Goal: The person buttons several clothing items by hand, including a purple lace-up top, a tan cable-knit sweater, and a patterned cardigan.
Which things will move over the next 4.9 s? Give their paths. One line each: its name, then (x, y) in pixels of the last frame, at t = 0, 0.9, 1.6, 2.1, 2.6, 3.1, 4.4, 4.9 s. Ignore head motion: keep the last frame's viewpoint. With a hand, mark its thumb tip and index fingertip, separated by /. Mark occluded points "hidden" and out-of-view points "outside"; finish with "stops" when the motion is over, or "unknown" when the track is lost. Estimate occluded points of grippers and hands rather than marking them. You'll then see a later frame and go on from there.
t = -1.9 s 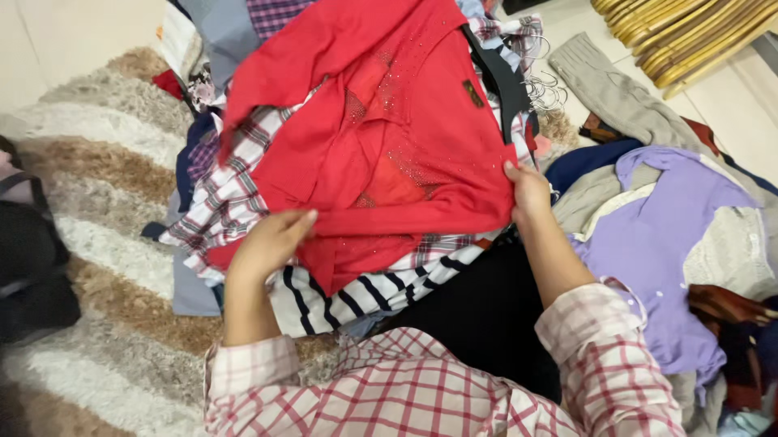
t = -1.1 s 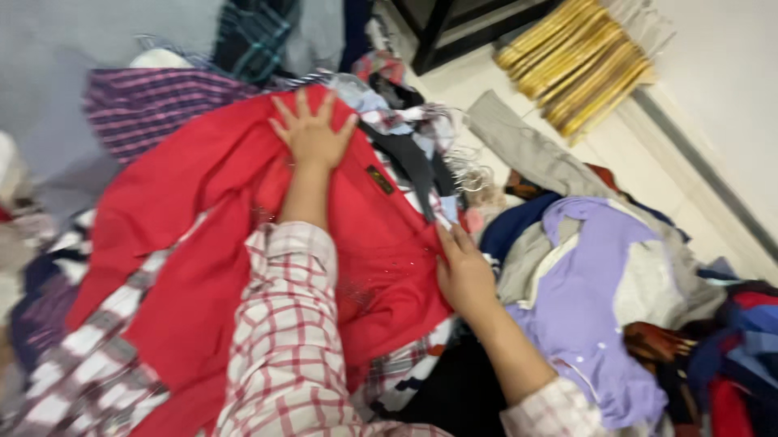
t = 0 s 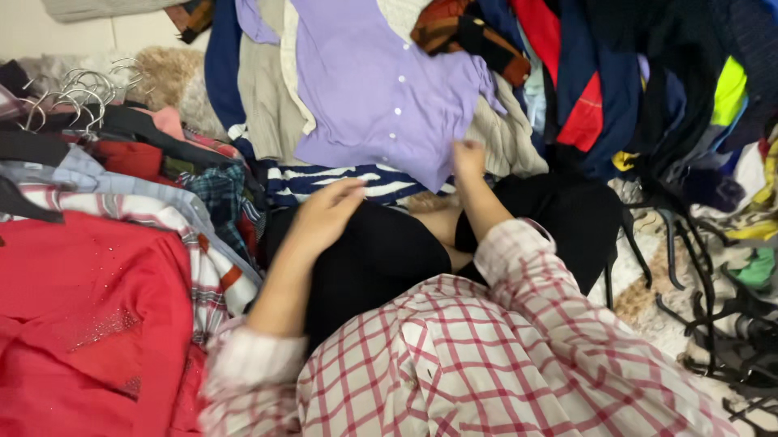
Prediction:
purple cardigan with cream lace back: (383, 85) (420, 155) (416, 158) (417, 163) stops
left hand: (364, 191)/(364, 182) (429, 215)/(416, 199) (422, 196)/(423, 175) (429, 182)/(415, 178) (422, 176)/(419, 173) (419, 174)/(417, 180) (423, 179)/(418, 178) (429, 179)/(424, 178)
right hand: (452, 141)/(460, 142) (476, 283)/(474, 280) (432, 189)/(426, 171) (435, 181)/(425, 178) stops

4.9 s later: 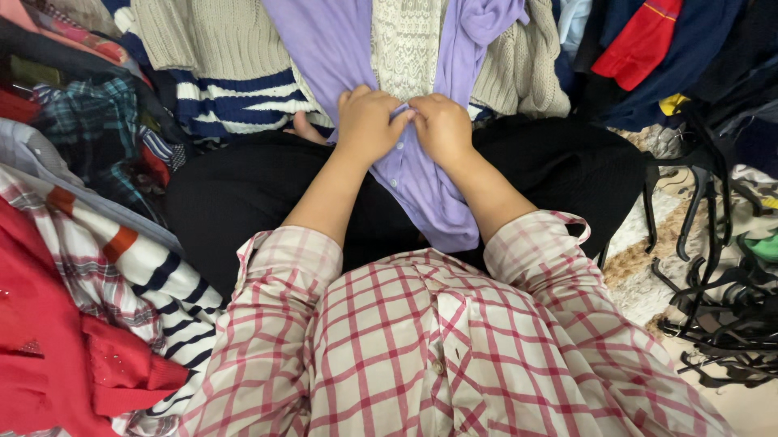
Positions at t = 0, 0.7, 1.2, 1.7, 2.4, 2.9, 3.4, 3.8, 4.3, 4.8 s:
left hand: (408, 115)/(402, 112) (397, 107)/(394, 112) (376, 95)/(373, 85) (413, 123)/(401, 124) (394, 98)/(395, 107) (401, 104)/(401, 99) (399, 110)/(398, 103) (395, 114)/(401, 108) (393, 107)/(396, 102) (404, 110)/(404, 103)
right hand: (412, 115)/(409, 107) (407, 112)/(404, 99) (430, 91)/(435, 77) (441, 85)/(438, 78) (403, 114)/(404, 105) (415, 111)/(406, 103) (407, 111)/(405, 113) stops

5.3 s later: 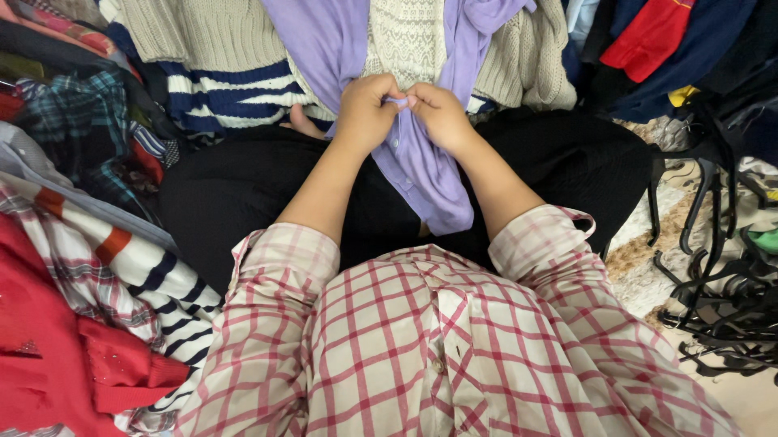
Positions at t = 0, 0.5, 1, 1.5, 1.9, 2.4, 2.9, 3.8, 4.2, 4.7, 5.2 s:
purple cardigan with cream lace back: (401, 85) (400, 86) (404, 86) (402, 82) (401, 80) (402, 81) (403, 81) (403, 81) (401, 80) (388, 76) (375, 117)
left hand: (405, 101)/(395, 104) (401, 106)/(412, 102) (420, 131)/(418, 116) (407, 105)/(400, 115) (399, 98)/(402, 102) (397, 97)/(391, 103) (393, 101)/(392, 106) (400, 102)/(404, 106) (397, 94)/(394, 118) (238, 64)/(151, 62) (220, 131)/(204, 127)
right hand: (408, 99)/(411, 111) (414, 102)/(414, 106) (456, 63)/(451, 75) (439, 71)/(442, 71) (408, 102)/(407, 95) (407, 101)/(408, 93) (411, 104)/(413, 99) (414, 100)/(410, 90) (437, 68)/(437, 89) (577, 116)/(590, 95) (487, 224)/(490, 211)

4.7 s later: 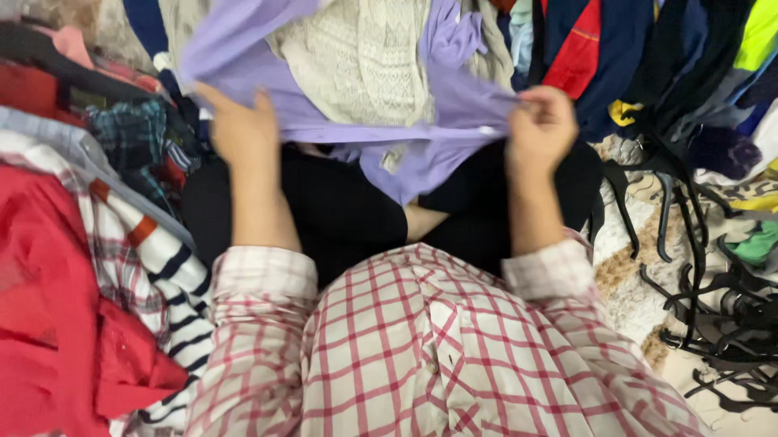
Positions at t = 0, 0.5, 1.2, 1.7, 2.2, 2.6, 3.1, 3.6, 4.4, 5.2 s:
purple cardigan with cream lace back: (371, 91) (362, 124) (417, 120) (418, 125) (390, 110) (385, 102) (362, 107) (359, 101) (418, 153) (398, 166)
black plastic hanger with metal hook: hidden hidden hidden hidden hidden (687, 166) (687, 156) (646, 187) (442, 180) (443, 135)
left hand: (256, 90)/(192, 88) (240, 132)/(228, 129) (300, 103)/(311, 81) (326, 138)/(347, 122) (296, 140)/(306, 123) (290, 140)/(299, 127) (282, 154)/(288, 141) (276, 143)/(280, 132) (387, 163)/(402, 145) (301, 175)/(286, 146)
right hand: (520, 115)/(524, 96) (460, 210)/(462, 200) (559, 82)/(546, 62) (630, 173)/(633, 166) (627, 164)/(616, 168) (654, 163)/(648, 168) (667, 159)/(716, 154) (637, 209)/(661, 198) (448, 194)/(454, 190) (445, 159)/(448, 145)

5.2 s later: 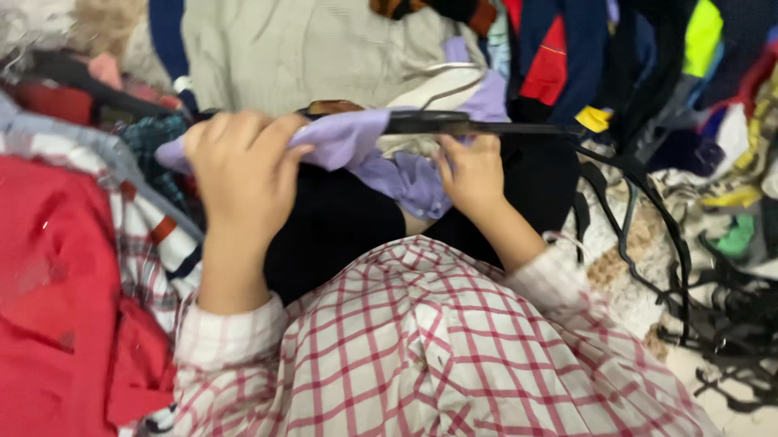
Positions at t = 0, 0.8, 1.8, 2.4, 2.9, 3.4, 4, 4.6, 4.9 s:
purple cardigan with cream lace back: (395, 152) (405, 132) (390, 131) (399, 149) (392, 123) (355, 131) (348, 151) (369, 143) (396, 102)
black plastic hanger with metal hook: (432, 121) (359, 84) (327, 99) (391, 119) (477, 47) (416, 35) (376, 91) (402, 88) (465, 20)
left hand: (315, 147)/(302, 125) (258, 131)/(244, 118) (230, 147)/(217, 136) (293, 146)/(287, 133) (171, 124)/(147, 92) (217, 97)/(145, 81) (194, 77)/(218, 66) (224, 98)/(212, 79) (335, 132)/(328, 111)
right hand: (435, 153)/(438, 140) (525, 108)/(508, 99) (559, 85)/(557, 32) (449, 124)/(454, 103) (551, 96)/(554, 95) (509, 122)/(513, 116) (479, 136)/(490, 128) (499, 132)/(509, 124) (491, 94)/(491, 97)

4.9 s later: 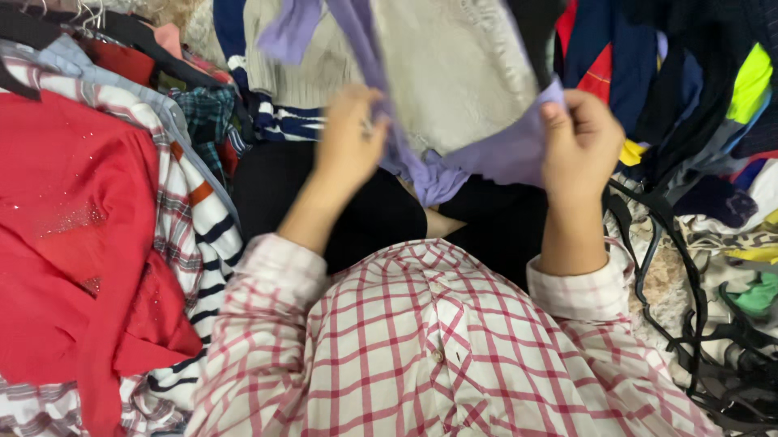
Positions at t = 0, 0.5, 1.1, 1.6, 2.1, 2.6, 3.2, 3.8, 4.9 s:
purple cardigan with cream lace back: (450, 97) (486, 79) (471, 108) (447, 106) (419, 148) (413, 168) (414, 168) (402, 184) (412, 186)
black plastic hanger with metal hook: (535, 24) (620, 33) (684, 40) (695, 44) (564, 63) (532, 97) (579, 90) (567, 130) (539, 136)
left hand: (384, 119)/(382, 97) (383, 164)/(371, 146) (269, 139)/(274, 108) (186, 104)/(189, 96) (235, 167)/(234, 161) (256, 178)/(257, 168) (260, 216)/(272, 199) (262, 251)/(276, 234) (342, 221)/(344, 214)
right hand: (547, 100)/(546, 103) (759, 85)/(739, 136) (644, 107)/(640, 113) (655, 129)/(652, 132) (587, 140)/(587, 142) (579, 163)/(577, 162) (600, 166)/(599, 170) (596, 183)/(613, 180) (346, 230)/(353, 225)

